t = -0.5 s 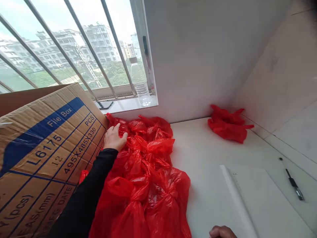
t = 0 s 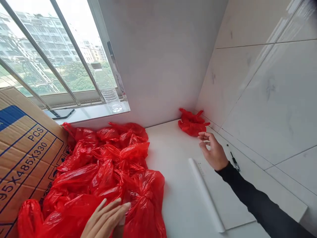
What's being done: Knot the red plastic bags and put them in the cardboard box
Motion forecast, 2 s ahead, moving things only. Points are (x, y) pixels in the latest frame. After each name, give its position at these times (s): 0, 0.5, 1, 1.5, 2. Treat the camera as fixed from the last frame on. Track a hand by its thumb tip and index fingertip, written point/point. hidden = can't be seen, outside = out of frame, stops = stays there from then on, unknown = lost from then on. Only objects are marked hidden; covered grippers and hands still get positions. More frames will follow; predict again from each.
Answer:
red plastic bag: (192, 127) (194, 140) outside outside outside
right hand: (200, 142)/(198, 136) (200, 134)/(199, 135) outside outside outside

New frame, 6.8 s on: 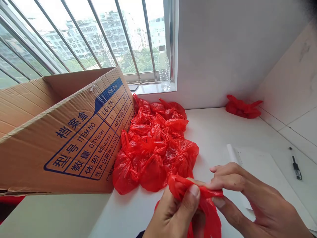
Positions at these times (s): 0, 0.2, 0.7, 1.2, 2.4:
red plastic bag: (201, 210) (192, 209) (189, 211) (190, 214) (189, 211)
left hand: (197, 185)/(205, 187) (193, 179)/(202, 185) (200, 207)/(192, 203) (179, 193)/(185, 185) (188, 220)/(190, 196)
right hand: (213, 199)/(211, 192) (212, 212)/(210, 212) (200, 214)/(190, 174) (193, 187)/(182, 173) (197, 214)/(192, 203)

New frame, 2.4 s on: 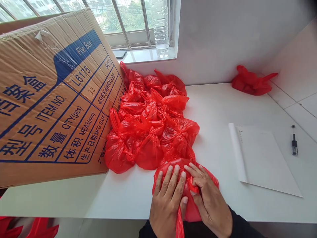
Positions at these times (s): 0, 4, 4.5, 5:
red plastic bag: (184, 188) (133, 78) stops
red plastic bag: (252, 83) (198, 192) (183, 196) (183, 191)
left hand: (183, 195)/(186, 175) (192, 197)/(188, 176) (167, 189)/(164, 173) (169, 187)/(174, 177)

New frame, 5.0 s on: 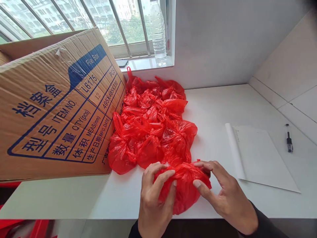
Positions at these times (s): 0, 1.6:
red plastic bag: (182, 186) (173, 187)
right hand: (200, 181)/(198, 171) (197, 197)/(188, 195)

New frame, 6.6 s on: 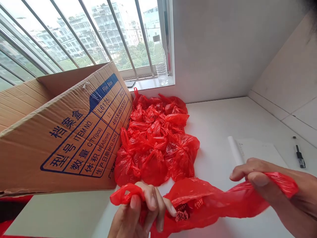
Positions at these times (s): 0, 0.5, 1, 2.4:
red plastic bag: hidden hidden (194, 218) (196, 202)

